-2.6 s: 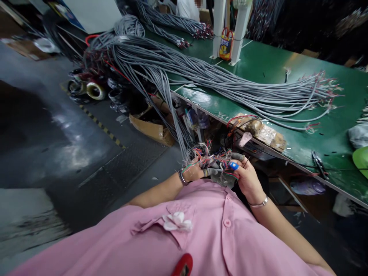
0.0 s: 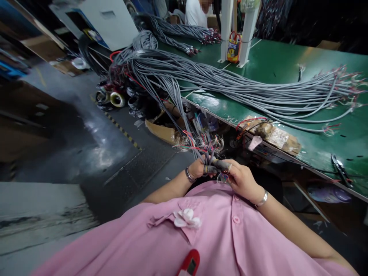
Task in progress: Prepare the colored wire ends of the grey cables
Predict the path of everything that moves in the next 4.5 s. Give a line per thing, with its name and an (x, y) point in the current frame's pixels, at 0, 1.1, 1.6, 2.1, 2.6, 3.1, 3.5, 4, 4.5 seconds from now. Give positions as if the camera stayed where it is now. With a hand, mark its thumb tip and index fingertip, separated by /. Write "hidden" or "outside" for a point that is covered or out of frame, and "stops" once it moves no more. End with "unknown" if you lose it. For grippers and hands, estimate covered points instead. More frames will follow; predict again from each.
bunch of grey cables with colored wire ends: (189, 133) (197, 129) (198, 124) (199, 125) (199, 126) (200, 128) (198, 124) (198, 124) (193, 126)
left hand: (215, 171)/(217, 170) (248, 158)/(248, 154) (244, 151)/(244, 149) (243, 151)/(243, 149) (247, 153)/(246, 150) (249, 157)/(248, 156) (241, 162)/(242, 160) (235, 165)/(235, 162) (236, 158)/(234, 155)
right hand: (228, 176)/(217, 165) (262, 142)/(254, 151) (262, 137)/(254, 147) (262, 141)/(256, 147) (262, 137)/(252, 144) (268, 135)/(254, 144) (269, 143)/(256, 149) (259, 150)/(253, 154) (251, 163)/(245, 152)

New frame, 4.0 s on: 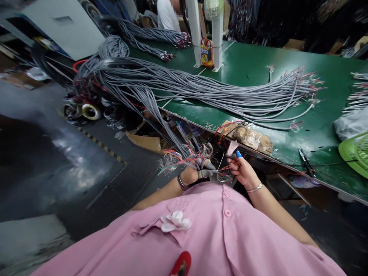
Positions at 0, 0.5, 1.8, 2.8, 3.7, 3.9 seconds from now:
bunch of grey cables with colored wire ends: (173, 138) (167, 141) (153, 143) (156, 145) (151, 144) (153, 144)
left hand: (212, 174)/(214, 170) (213, 167)/(213, 163) (199, 169)/(198, 166) (200, 172)/(200, 170) (196, 175)/(196, 170) (196, 178)/(198, 174)
right hand: (235, 155)/(232, 158) (227, 170)/(222, 160) (209, 165)/(204, 162) (203, 169)/(208, 171) (201, 175)/(203, 169) (204, 175)/(203, 175)

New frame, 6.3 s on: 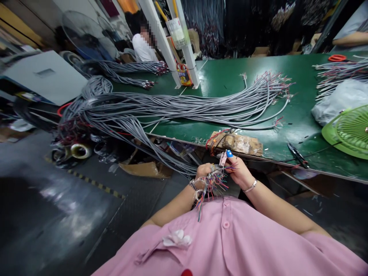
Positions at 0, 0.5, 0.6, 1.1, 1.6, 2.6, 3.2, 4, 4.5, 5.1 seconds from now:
bunch of grey cables with colored wire ends: (170, 159) (169, 161) (168, 162) (153, 162) (150, 169) (156, 174) (155, 176) (149, 169) (152, 172) (152, 165)
right hand: (228, 151)/(226, 162) (233, 156)/(228, 164) (232, 159)/(227, 166) (228, 172)/(224, 175) unknown

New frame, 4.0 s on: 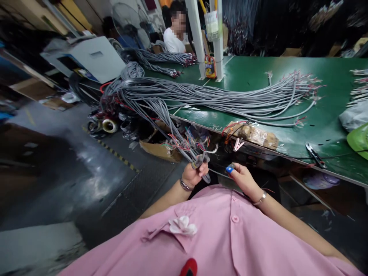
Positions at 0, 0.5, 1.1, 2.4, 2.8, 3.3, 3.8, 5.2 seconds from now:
bunch of grey cables with colored wire ends: (177, 136) (179, 140) (178, 135) (190, 139) (189, 137) (186, 137) (180, 140) (180, 142)
left hand: (202, 162)/(206, 163) (207, 168)/(212, 174) (218, 162)/(220, 162) (232, 157)/(230, 160) (230, 160)/(230, 163) (224, 171)/(221, 175) (220, 172)/(219, 169) (219, 169)/(214, 172)
right hand: (227, 169)/(230, 175) (219, 168)/(216, 170) (244, 148)/(239, 156) (244, 138)/(236, 146) (247, 139)/(239, 146) (250, 149)/(244, 154) unknown

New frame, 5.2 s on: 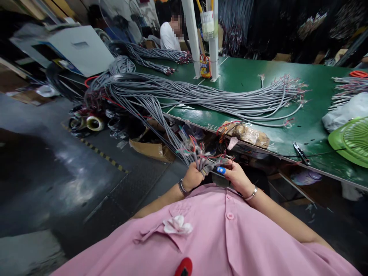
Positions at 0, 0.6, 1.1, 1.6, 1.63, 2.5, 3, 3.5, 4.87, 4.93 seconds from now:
bunch of grey cables with colored wire ends: (174, 140) (170, 141) (174, 142) (178, 142) (178, 142) (171, 141) (176, 139) (178, 134) (177, 130) (176, 130)
left hand: (214, 168)/(208, 171) (204, 170)/(203, 174) (208, 170)/(207, 172) (212, 170)/(209, 172) (211, 170)/(208, 172) (201, 169)/(202, 172) (208, 166)/(210, 165) (220, 149)/(218, 152) (210, 165)/(212, 167) (209, 165)/(210, 166)
right hand: (218, 170)/(218, 165) (213, 166)/(212, 162) (225, 158)/(227, 155) (218, 174)/(226, 175) (217, 175)/(226, 176) (216, 176)/(208, 172) (239, 152)/(237, 160) (238, 140)/(233, 149) (242, 144)/(235, 151) (241, 146)/(234, 152)

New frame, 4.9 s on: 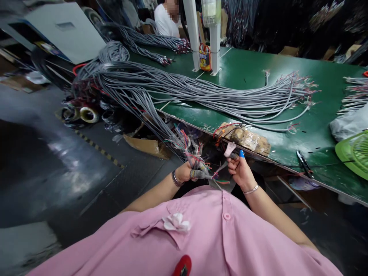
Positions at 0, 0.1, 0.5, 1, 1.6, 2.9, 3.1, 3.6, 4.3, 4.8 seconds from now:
bunch of grey cables with colored wire ends: (167, 134) (166, 134) (162, 138) (163, 146) (164, 148) (162, 147) (161, 147) (161, 149) (162, 154) (163, 156)
left hand: (203, 176)/(205, 176) (202, 176)/(204, 175) (207, 179)/(206, 174) (212, 175)/(215, 180) (207, 173)/(213, 175) (200, 172)/(202, 172) (198, 170)/(202, 172) (204, 182)/(205, 178) (208, 183)/(209, 177) (209, 187)/(203, 184)
right hand: (240, 152)/(232, 158) (239, 153)/(231, 159) (233, 163)/(229, 167) (231, 173)/(229, 168) (257, 176)/(257, 174) (218, 169)/(219, 169) (218, 170)/(219, 171) (234, 173)/(233, 168) (227, 193)/(219, 187) (224, 191)/(223, 186)

